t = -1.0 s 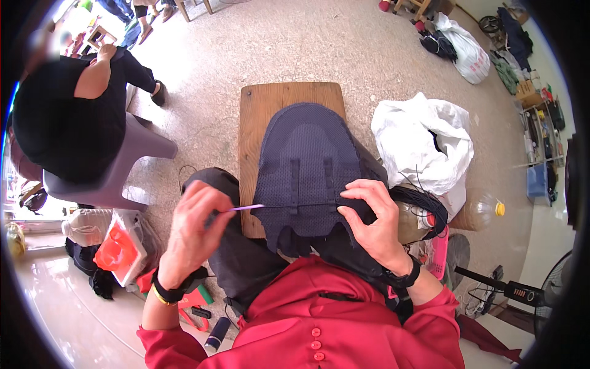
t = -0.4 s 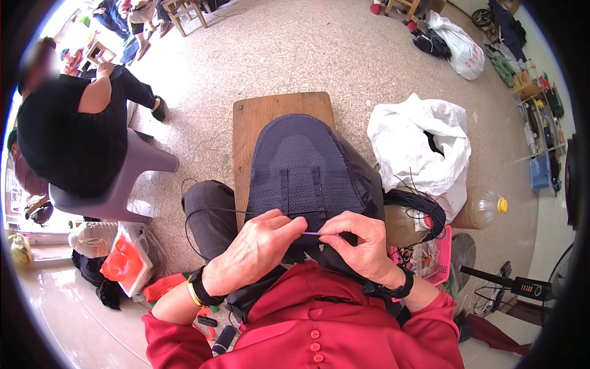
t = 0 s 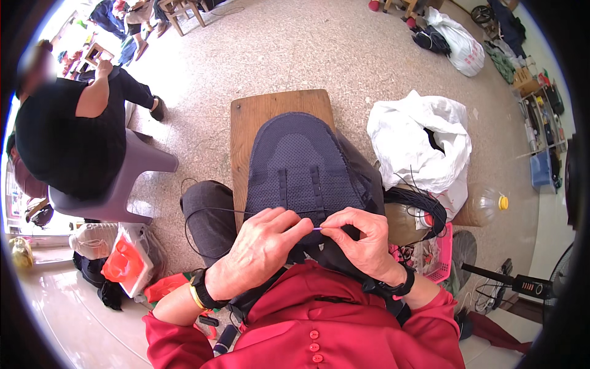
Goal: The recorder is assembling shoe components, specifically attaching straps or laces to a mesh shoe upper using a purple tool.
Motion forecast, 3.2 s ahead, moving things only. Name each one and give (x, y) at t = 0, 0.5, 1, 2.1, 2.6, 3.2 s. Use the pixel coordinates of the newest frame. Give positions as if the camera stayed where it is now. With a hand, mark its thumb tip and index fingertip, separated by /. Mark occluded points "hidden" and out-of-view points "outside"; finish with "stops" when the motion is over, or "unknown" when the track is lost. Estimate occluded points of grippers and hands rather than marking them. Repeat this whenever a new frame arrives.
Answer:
purple threading tool: (311, 230) (306, 226) (295, 207) (319, 196) (320, 199) (328, 202)
left hand: (294, 238)/(301, 231) (295, 228)/(292, 226) (279, 215)/(280, 209) (308, 201)/(308, 198) (310, 213)/(307, 191) (308, 221)/(306, 191)
right hand: (325, 228)/(327, 227) (325, 224)/(328, 221) (331, 209)/(333, 200) (329, 195)/(337, 190) (333, 200)/(341, 193) (339, 206)/(346, 200)

